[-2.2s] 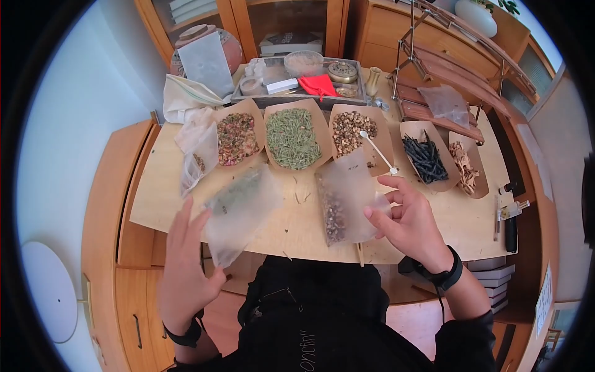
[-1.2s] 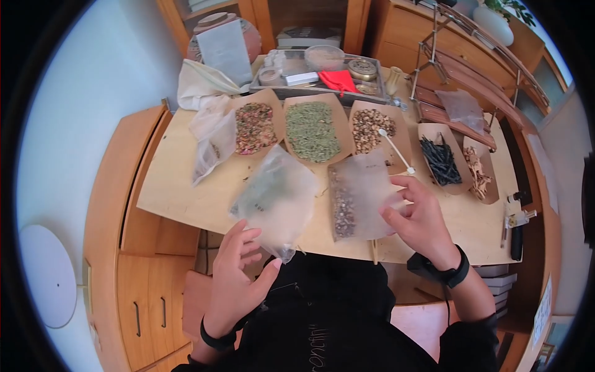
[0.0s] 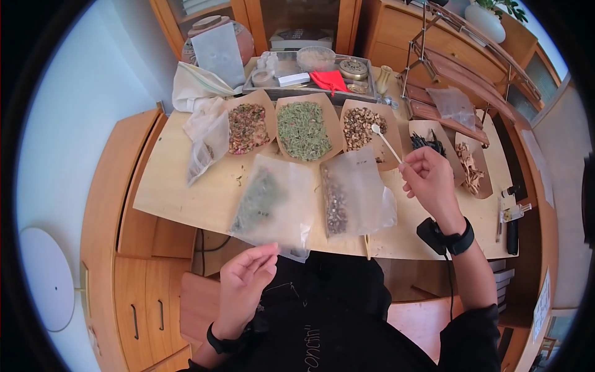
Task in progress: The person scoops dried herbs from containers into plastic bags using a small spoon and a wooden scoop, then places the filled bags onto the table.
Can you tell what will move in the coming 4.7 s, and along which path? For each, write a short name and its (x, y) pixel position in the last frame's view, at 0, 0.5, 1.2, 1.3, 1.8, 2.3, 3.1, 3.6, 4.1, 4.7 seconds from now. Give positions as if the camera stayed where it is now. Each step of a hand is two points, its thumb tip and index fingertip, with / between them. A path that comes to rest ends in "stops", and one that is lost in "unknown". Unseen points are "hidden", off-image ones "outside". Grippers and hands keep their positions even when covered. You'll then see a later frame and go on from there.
small white spoon: (389, 146) (426, 195) (414, 194) (414, 193) (417, 190) (413, 193) stops
translucent labeled bag for dark sticks: (452, 106) (452, 106) (452, 106) (452, 106) (452, 106) (452, 106) (452, 106) (446, 102) (454, 110) (408, 147)
left hand: (272, 267)/(273, 246) (272, 264)/(273, 243) (354, 282)/(349, 269) (371, 276)/(366, 264) (382, 262)/(375, 265) (374, 254)/(357, 260) (378, 251)/(363, 257) (401, 262)/(379, 268) (432, 262)/(426, 248) (413, 199)/(396, 96)
right hand: (402, 166)/(406, 165) (443, 214)/(443, 214) (427, 214)/(426, 215) (427, 213)/(426, 214) (429, 212)/(429, 212) (432, 220)/(432, 220) (467, 129)/(467, 134) (464, 110)/(466, 116) (475, 125)/(477, 122) (443, 178)/(443, 175)

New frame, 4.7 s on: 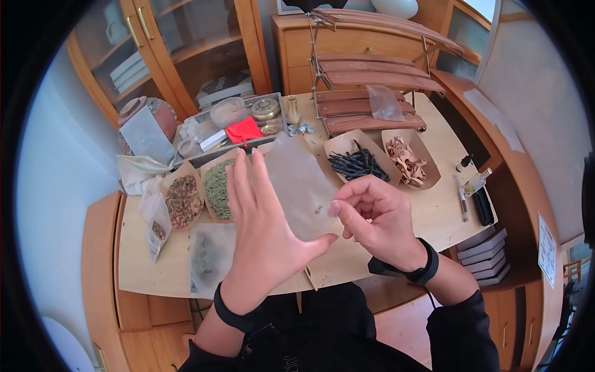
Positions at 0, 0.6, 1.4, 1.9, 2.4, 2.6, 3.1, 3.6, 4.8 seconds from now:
translucent labeled bag for dark sticks: (297, 186) (268, 171) (194, 174) (258, 155) (281, 121) (281, 123) (288, 123) (330, 136) (330, 129)
wooden tongs: (308, 273) (308, 273) (321, 276) (371, 173) (380, 159) (377, 161) (375, 158) (381, 154) (375, 169)
left hand: (320, 233)/(255, 151) (293, 214)/(233, 142) (236, 203)/(192, 160) (290, 191)/(250, 133) (310, 165)/(281, 104) (308, 167)/(283, 116) (316, 162)/(296, 123) (337, 174)/(317, 120) (343, 156)/(332, 122)
right hand: (336, 206)/(338, 201) (350, 209)/(348, 204) (306, 264)/(314, 250) (396, 194)/(403, 192) (401, 166)/(404, 157) (396, 165)/(399, 157) (393, 161)/(397, 156) (397, 163)/(399, 161) (392, 176)/(394, 172)

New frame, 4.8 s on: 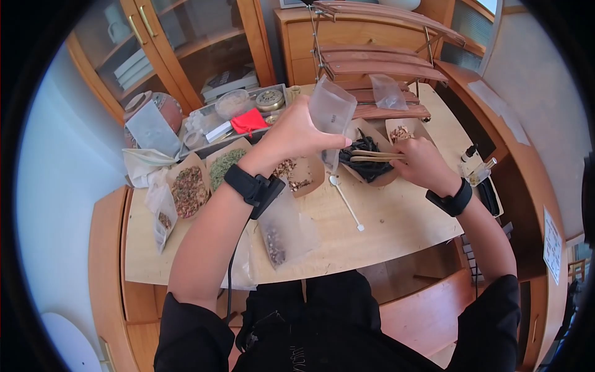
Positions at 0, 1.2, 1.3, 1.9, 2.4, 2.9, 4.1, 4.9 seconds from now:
wooden tongs: (378, 156) (374, 115) (378, 110) (379, 143) (384, 126) (385, 93) (385, 134) (382, 107)
left hand: (345, 143)/(334, 110) (352, 149)/(322, 101) (349, 148)/(319, 101) (338, 143)/(307, 109) (342, 148)/(313, 112) (343, 146)/(318, 109) (340, 148)/(317, 107) (348, 153)/(324, 114)
right hand: (396, 164)/(397, 160) (396, 135)/(395, 138) (401, 129)/(398, 131) (396, 152)/(400, 150) (403, 139)/(404, 138) (406, 114)/(406, 119) (401, 142)/(405, 142) (400, 133)/(398, 133)

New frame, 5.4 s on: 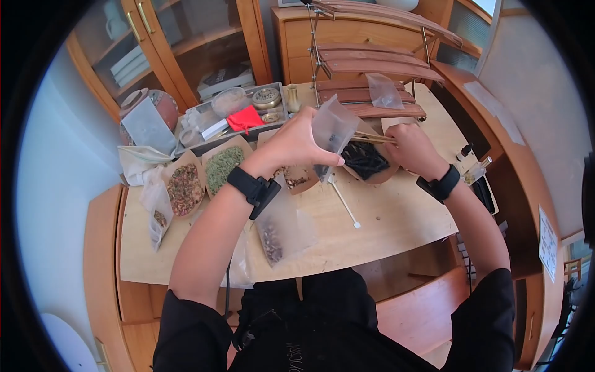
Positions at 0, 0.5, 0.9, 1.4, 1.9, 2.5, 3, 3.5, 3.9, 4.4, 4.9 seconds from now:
translucent labeled bag for dark sticks: (333, 132) (331, 139) (335, 141) (331, 138) (336, 145) (339, 145) (334, 140) (334, 143) (334, 143) (332, 138) (330, 139)
wooden tongs: (374, 139) (376, 124) (364, 118) (395, 140) (390, 157) (380, 121) (385, 158) (370, 157) (399, 99) (380, 113) (381, 158)
left hand: (337, 160)/(322, 116) (333, 168)/(316, 128) (339, 171)/(320, 132) (334, 167)/(320, 124) (335, 176)/(322, 130) (339, 178)/(325, 132) (333, 173)/(319, 128) (335, 176)/(321, 131) (333, 176)/(320, 128) (336, 171)/(323, 125) (331, 171)/(319, 127)
right hand: (388, 144)/(391, 140) (392, 138)/(393, 137) (382, 140)/(380, 143) (413, 150)/(416, 149) (409, 160)/(413, 164) (401, 143)/(400, 146) (404, 163)/(405, 161) (389, 163)/(387, 158) (410, 125)/(402, 128) (396, 137)/(390, 140) (399, 163)/(398, 158)

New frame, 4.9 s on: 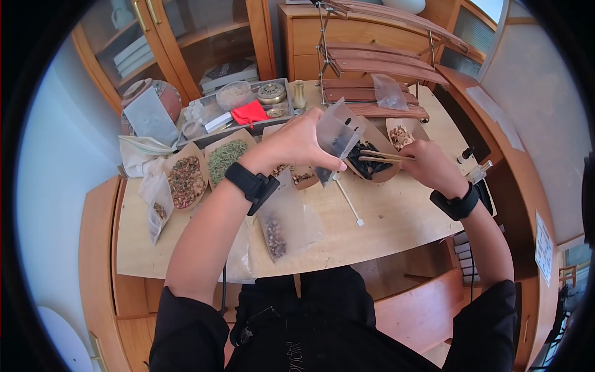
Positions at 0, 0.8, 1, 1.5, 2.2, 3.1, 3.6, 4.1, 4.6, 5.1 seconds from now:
translucent labeled bag for dark sticks: (338, 136) (344, 140) (338, 140) (339, 139) (336, 135) (329, 129) (338, 128) (331, 124) (334, 127) (334, 130)
wooden tongs: (386, 157) (370, 112) (367, 124) (379, 132) (379, 112) (380, 139) (367, 111) (381, 165) stops
left hand: (339, 167)/(326, 123) (349, 170)/(333, 119) (342, 168)/(324, 116) (342, 168)/(328, 120) (340, 166)/(326, 121) (335, 159)/(323, 119) (347, 157)/(333, 112) (339, 153)/(326, 112) (341, 159)/(326, 116) (340, 162)/(325, 119)
right hand: (404, 163)/(402, 158) (388, 139)/(383, 135) (387, 150)/(384, 145) (402, 154)/(401, 144) (423, 135)/(414, 112) (396, 149)/(396, 155) (384, 137)/(378, 132) (401, 168)/(401, 169) (401, 172)/(403, 175) (402, 176)/(404, 177)

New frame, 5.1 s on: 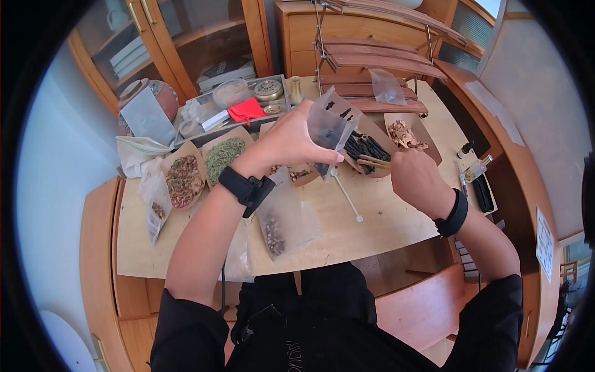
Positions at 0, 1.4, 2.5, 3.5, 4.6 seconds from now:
wooden tongs: (376, 162) (378, 155) (381, 151) (366, 125) (389, 161)
right hand: (401, 171)/(403, 172) (395, 164)/(397, 165) (395, 158)/(394, 167) (391, 141)/(388, 142) (412, 161)/(413, 159)

